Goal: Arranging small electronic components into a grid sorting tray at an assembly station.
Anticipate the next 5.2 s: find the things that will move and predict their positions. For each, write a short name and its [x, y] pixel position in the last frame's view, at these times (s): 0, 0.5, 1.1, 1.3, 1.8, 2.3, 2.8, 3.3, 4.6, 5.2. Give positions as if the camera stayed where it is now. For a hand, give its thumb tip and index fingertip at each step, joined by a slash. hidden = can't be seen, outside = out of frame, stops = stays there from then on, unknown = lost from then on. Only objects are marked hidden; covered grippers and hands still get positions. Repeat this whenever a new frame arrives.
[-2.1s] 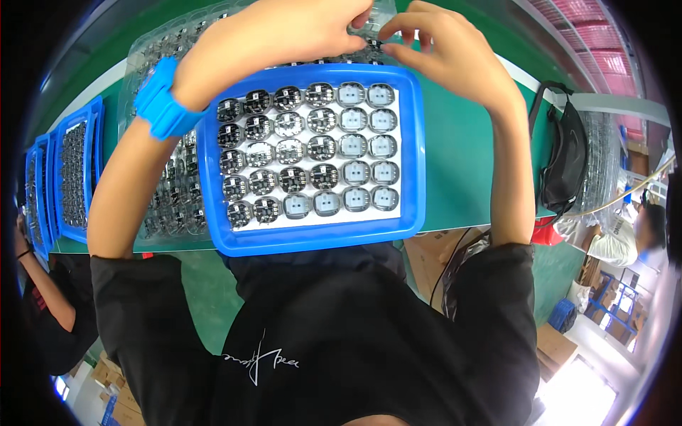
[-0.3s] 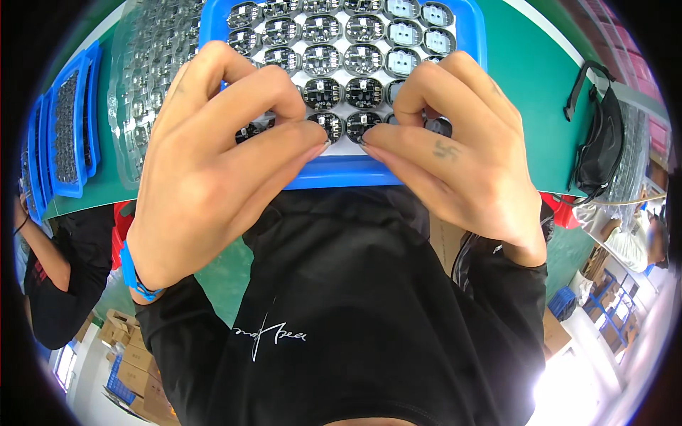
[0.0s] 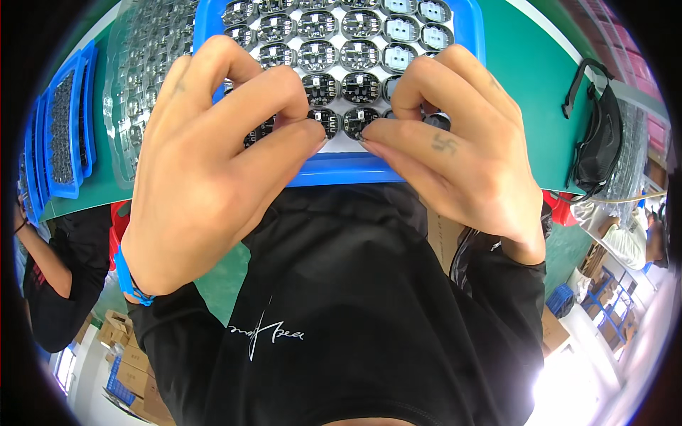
small round black circuit board: [324, 124] [325, 122] [304, 161] stops
small round black circuit board: [360, 122] [360, 123] [344, 156] stops
small round black circuit board: hidden hidden hidden hidden hidden outside outside [388, 29] [375, 27] [375, 27]
small round black circuit board: hidden hidden hidden hidden hidden outside outside [421, 33] [412, 33] [411, 31]
left hand: [282, 150]/[298, 126] [287, 149]/[306, 124] [162, 48]/[172, 16] outside outside outside outside [369, 32]/[384, 16] [373, 10]/outside outside
right hand: [390, 150]/[386, 129] [395, 149]/[385, 126] [424, 99]/[412, 63] [462, 6]/outside outside outside outside [466, 56]/[474, 38] [444, 47]/[460, 42] outside

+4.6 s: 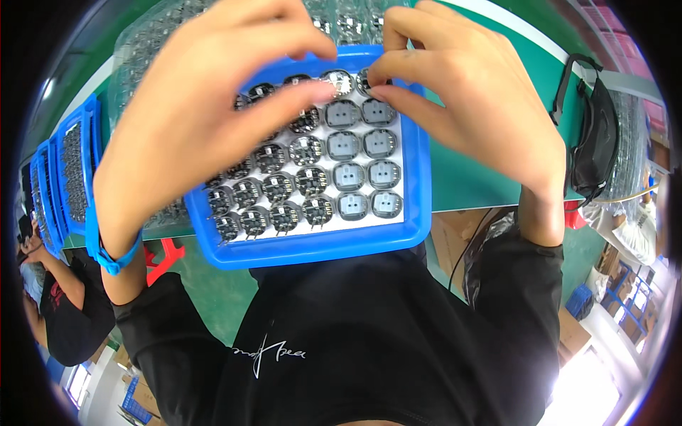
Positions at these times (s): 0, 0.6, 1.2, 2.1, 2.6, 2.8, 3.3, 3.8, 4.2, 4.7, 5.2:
small round black circuit board: hidden [283, 34] [318, 123] [346, 114] stops
small round black circuit board: hidden [308, 29] [354, 113] [368, 113] [373, 117] stops
small round black circuit board: hidden hidden hidden hidden hidden hidden [363, 17] [342, 146] [342, 143] [346, 138] [345, 150]
small round black circuit board: hidden hidden hidden hidden hidden hidden [412, 31] [373, 144] [373, 141] [370, 137] [381, 146]
left hand: [315, 79]/[321, 53] [278, 31]/[272, 21] [290, 140]/[295, 121] [317, 125]/[327, 110] [327, 115]/[332, 86] [344, 28]/[326, 12] [379, 11]/[362, 4] [308, 172]/[322, 159] [312, 165]/[324, 150] [319, 169]/[330, 148] [183, 181]/[173, 146]
right hand: [395, 96]/[410, 85] [339, 25]/[344, 16] [385, 134]/[366, 112] [409, 102]/[429, 93] [412, 126]/[426, 111] [418, 27]/[421, 17] [451, 52]/[445, 29] [403, 168]/[398, 150] [403, 162]/[398, 144] [398, 165]/[393, 148] [428, 161]/[431, 85]

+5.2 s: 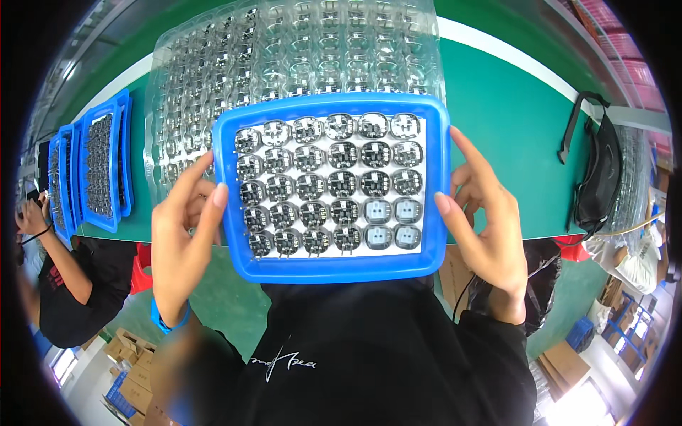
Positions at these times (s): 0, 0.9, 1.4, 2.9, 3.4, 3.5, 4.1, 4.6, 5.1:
blue plastic tray with white liner: [330, 186] [340, 26] stops
small round black circuit board: hidden hidden [270, 101] [384, 32] [377, 31] stops
small round black circuit board: hidden hidden [282, 97] [409, 35] stops
small round black circuit board: hidden hidden hidden hidden hidden [330, 101] [380, 75] [388, 53] [387, 57]
small round black circuit board: hidden hidden hidden hidden hidden [360, 101] [420, 57] [412, 57] [413, 58]
left hand: [221, 189]/[213, 155] [210, 66]/[201, 47] [265, 118]/[260, 110] [386, 31]/[383, 23] [305, 102]/[313, 81] [314, 114]/[316, 95] [354, 75]/[357, 61] [393, 49]/[384, 39] [393, 55]/[381, 44]
right hand: [446, 197]/[455, 130] [377, 49]/[371, 21] [312, 109]/[317, 102] [436, 40]/[429, 32] [366, 108]/[371, 90] [372, 108]/[375, 93] [448, 60]/[447, 57] [436, 55]/[434, 49] [434, 54]/[434, 49]

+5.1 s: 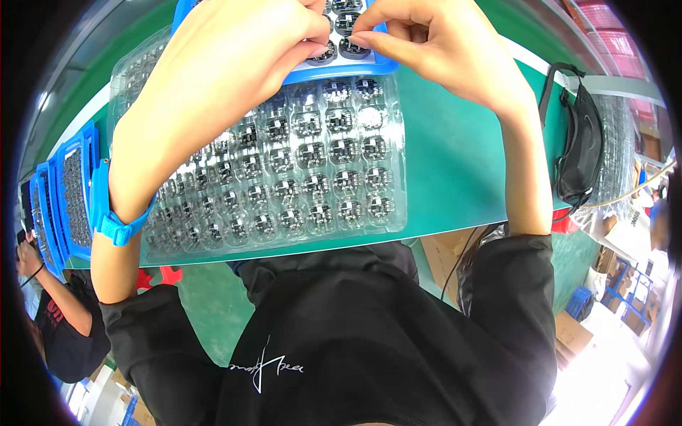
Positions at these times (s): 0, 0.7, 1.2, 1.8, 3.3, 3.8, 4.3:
blue plastic tray with white liner: [290, 23] [290, 23] [290, 23] [262, 21] hidden hidden hidden
left hand: [323, 48]/[310, 39] [324, 52]/[304, 49] [195, 12]/[190, 17] [164, 31]/[175, 31] [112, 50]/[129, 38] [119, 63]/[135, 54] [136, 52]/[148, 43]
right hand: [372, 39]/[374, 34] [367, 39]/[366, 34] [359, 41]/[350, 32] [385, 8]/outside outside outside outside

